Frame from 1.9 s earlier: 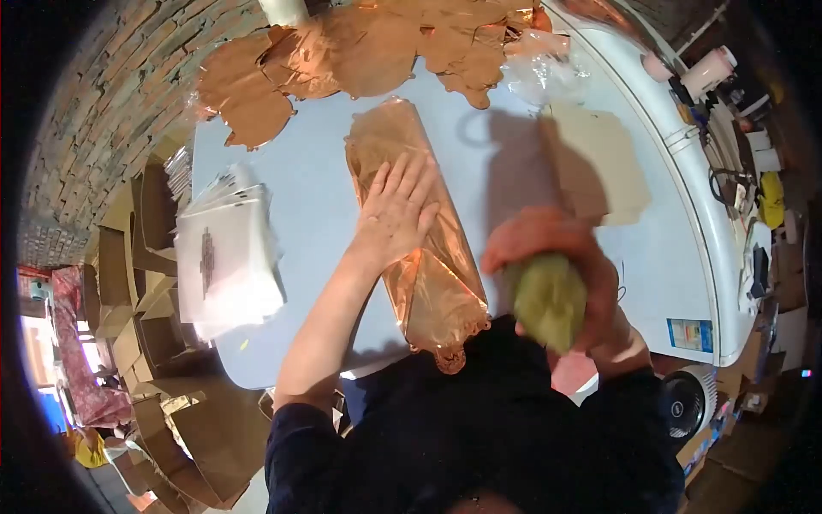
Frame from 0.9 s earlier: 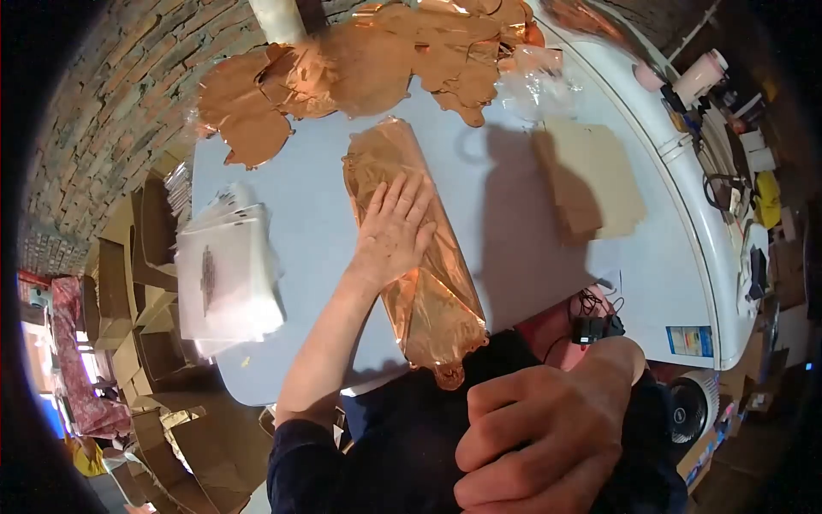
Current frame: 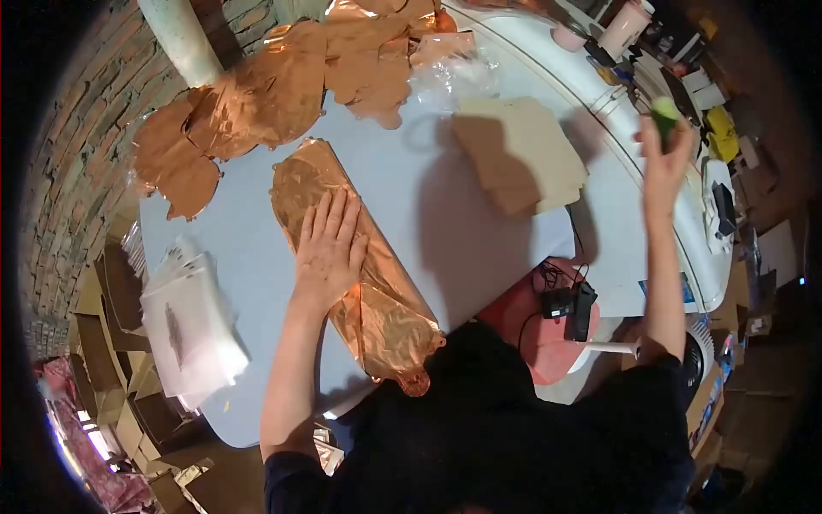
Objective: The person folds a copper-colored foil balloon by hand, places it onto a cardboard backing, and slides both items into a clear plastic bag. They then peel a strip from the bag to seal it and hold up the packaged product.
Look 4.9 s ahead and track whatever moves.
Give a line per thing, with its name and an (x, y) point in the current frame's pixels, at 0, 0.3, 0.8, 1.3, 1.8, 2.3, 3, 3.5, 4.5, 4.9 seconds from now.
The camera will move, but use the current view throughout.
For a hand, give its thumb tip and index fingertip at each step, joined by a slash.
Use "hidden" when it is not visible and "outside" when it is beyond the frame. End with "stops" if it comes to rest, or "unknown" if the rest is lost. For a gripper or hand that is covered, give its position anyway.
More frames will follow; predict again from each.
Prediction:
copper foil balloon: (356, 267) (357, 265) (354, 269) (357, 276) (357, 282) (346, 274) (353, 278) (352, 296) (345, 307) (348, 304)
green cucumber piece: (664, 122) (717, 137) hidden hidden hidden hidden hidden hidden hidden hidden
left hand: (360, 237)/(353, 196) (362, 234)/(355, 195) (361, 235)/(352, 196) (362, 236)/(353, 197) (362, 236)/(352, 198) (360, 236)/(351, 197) (359, 236)/(350, 197) (362, 259)/(352, 216) (279, 244)/(297, 215) (326, 266)/(308, 229)
right hand: (644, 119)/(662, 109) (710, 130)/(730, 136) (692, 155)/(696, 140) (712, 155)/(723, 146) (450, 346)/(427, 322) (418, 326)/(402, 319) (390, 288)/(368, 280) (387, 316)/(366, 306) (387, 327)/(357, 320) (386, 328)/(357, 320)

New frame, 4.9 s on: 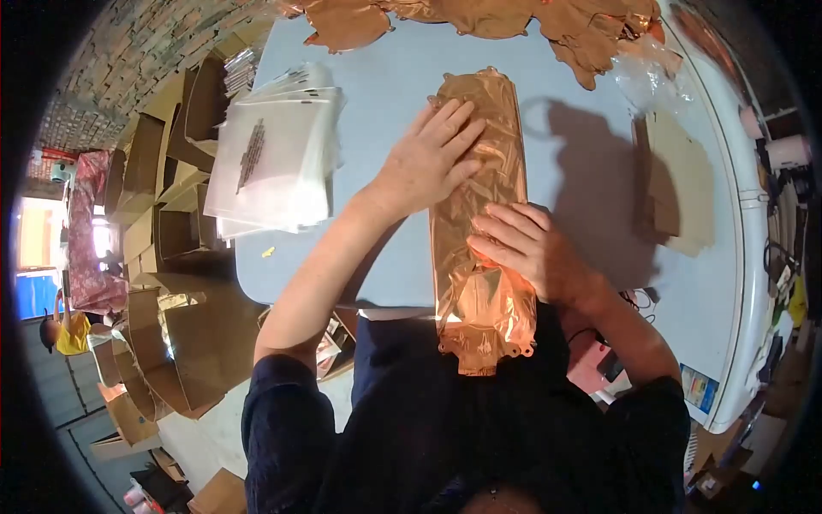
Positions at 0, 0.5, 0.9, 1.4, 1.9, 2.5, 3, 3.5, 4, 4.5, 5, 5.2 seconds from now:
copper foil balloon: (479, 216) (486, 212) (482, 136) (476, 127) (476, 126) (476, 129) (477, 127) (479, 133) (481, 131) stops
left hand: (477, 167)/(479, 122) (480, 185)/(475, 124) (462, 169)/(478, 137) (422, 188)/(434, 177) (433, 187)/(425, 189) (434, 181)/(424, 159) (490, 208)/(480, 139) (487, 208)/(481, 145) (489, 206)/(487, 146) (509, 198)/(515, 134) (503, 200)/(510, 147) (503, 199)/(512, 145)
right hand: (503, 261)/(478, 237) (520, 252)/(490, 226) (495, 150)/(483, 145) (494, 130)/(487, 144) (496, 138)/(494, 154) (493, 137)/(485, 147) (494, 138)/(484, 140) (528, 173)/(531, 159) (523, 178)/(535, 172) (526, 177)/(534, 175) (536, 143)/(547, 146) (517, 112)/(532, 118)

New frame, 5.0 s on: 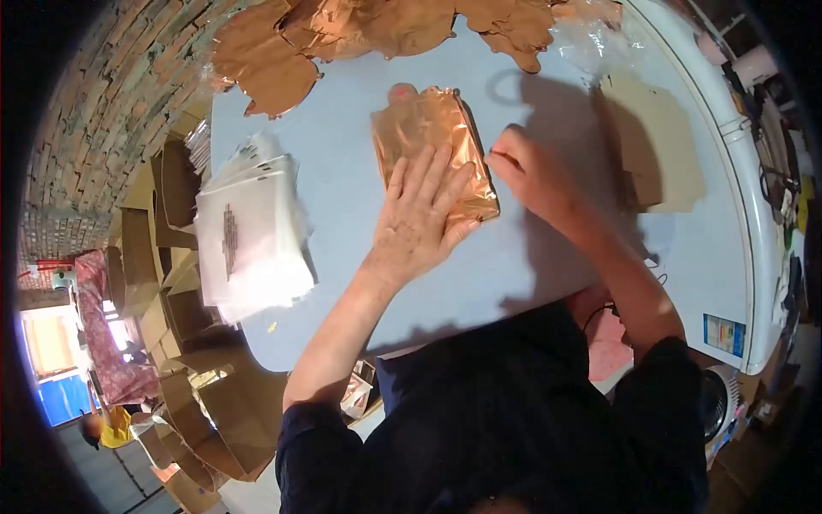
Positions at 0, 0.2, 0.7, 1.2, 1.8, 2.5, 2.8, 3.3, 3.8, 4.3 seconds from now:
right hand: (491, 154)/(503, 153) (463, 128)/(481, 128) (454, 120)/(465, 127) (462, 119)/(470, 109) (496, 186)/(497, 174) (471, 157)/(473, 167) (468, 157)/(470, 164) (459, 130)/(468, 129) (503, 155)/(488, 146) (502, 204)/(492, 189)

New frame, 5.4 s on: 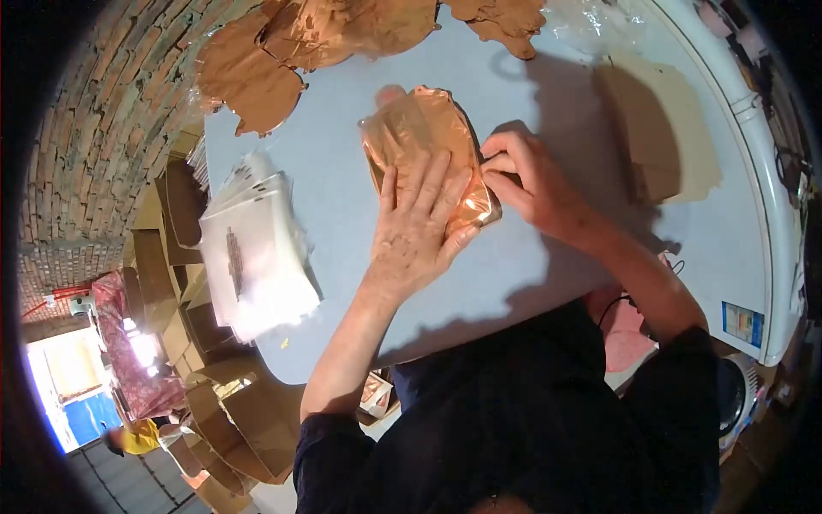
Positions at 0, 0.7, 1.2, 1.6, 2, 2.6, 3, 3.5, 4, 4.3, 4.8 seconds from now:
copper foil balloon: (428, 159) (428, 159) (427, 159) (424, 161) (423, 161) (426, 161) (424, 161) (410, 155) (457, 300) (466, 302) (465, 296)
left hand: (472, 227)/(463, 170) (476, 230)/(471, 175) (476, 227)/(472, 177) (477, 229)/(469, 179) (476, 227)/(471, 176) (476, 228)/(459, 169) (471, 226)/(456, 164) (459, 223)/(428, 151) (331, 295)/(285, 252) (446, 278)/(444, 226) (454, 276)/(451, 225)
right hand: (490, 175)/(489, 158) (447, 113)/(452, 102) (448, 110)/(443, 99) (436, 171)/(408, 140) (436, 120)/(427, 81) (429, 116)/(445, 95) (416, 114)/(423, 92) (423, 117)/(420, 111) (513, 295)/(508, 295) (521, 305)/(513, 299) (525, 262)/(504, 249)

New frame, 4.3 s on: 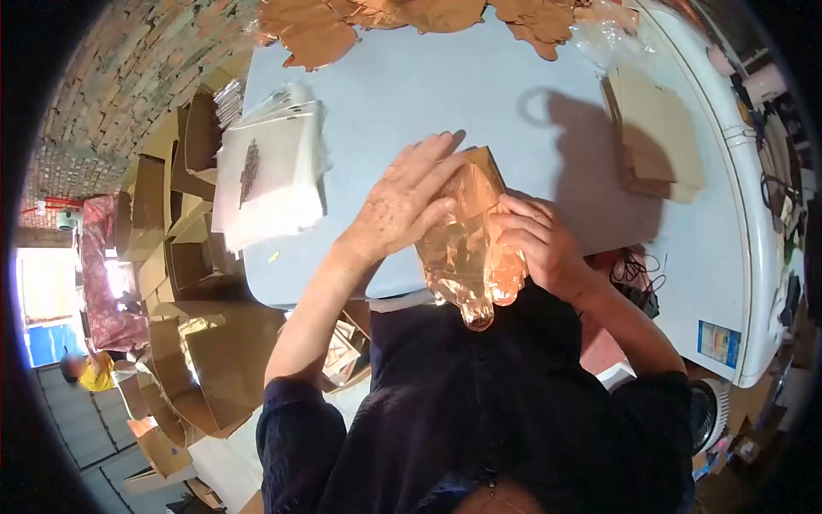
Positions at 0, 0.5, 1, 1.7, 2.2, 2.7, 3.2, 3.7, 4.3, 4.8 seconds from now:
left hand: (451, 201)/(459, 153) (457, 208)/(462, 165) (456, 211)/(464, 164) (469, 218)/(475, 167) stops
right hand: (513, 244)/(506, 238) (522, 205)/(506, 186) (486, 213)/(479, 162) (503, 255)/(493, 200) (521, 278)/(512, 252) (523, 262)/(523, 243) (518, 277)/(530, 250) (511, 282)/(513, 251) (497, 298)/(500, 262) (473, 304)/(481, 262)

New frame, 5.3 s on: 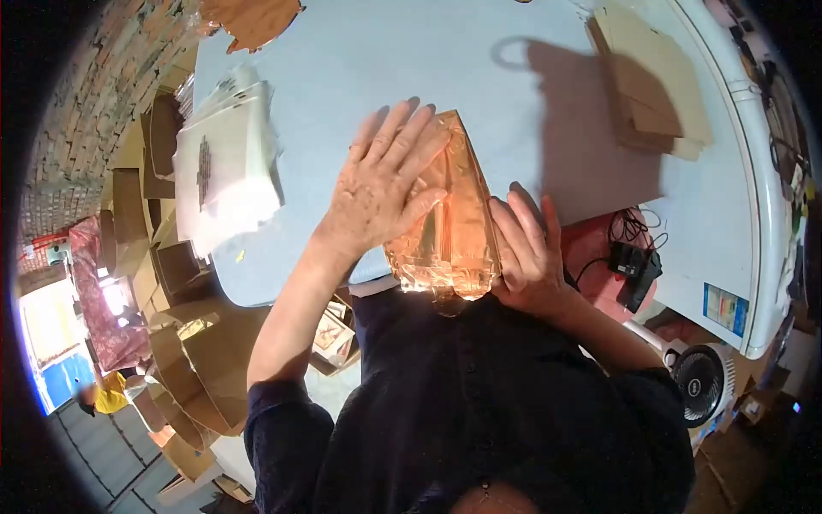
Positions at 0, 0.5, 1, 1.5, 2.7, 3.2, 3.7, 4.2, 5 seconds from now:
copper foil balloon: (433, 208) (430, 205) (429, 207) (427, 204) (410, 173) (410, 164) (403, 138) (402, 138) (397, 132)
left hand: (446, 192)/(448, 130) (460, 197)/(470, 140) (460, 196)/(469, 139) (462, 199)/(474, 144) (434, 160)/(436, 86) (377, 248)/(378, 192) (377, 200)/(370, 188) (373, 179)/(364, 188) (409, 180)/(390, 151)
right hand: (484, 274)/(492, 219) (478, 271)/(491, 221) (479, 276)/(486, 235) (491, 236)/(477, 221) (475, 199)/(459, 179) (482, 186)/(461, 174) (468, 164)/(472, 156) (457, 158)/(464, 130) (461, 148)/(460, 125)

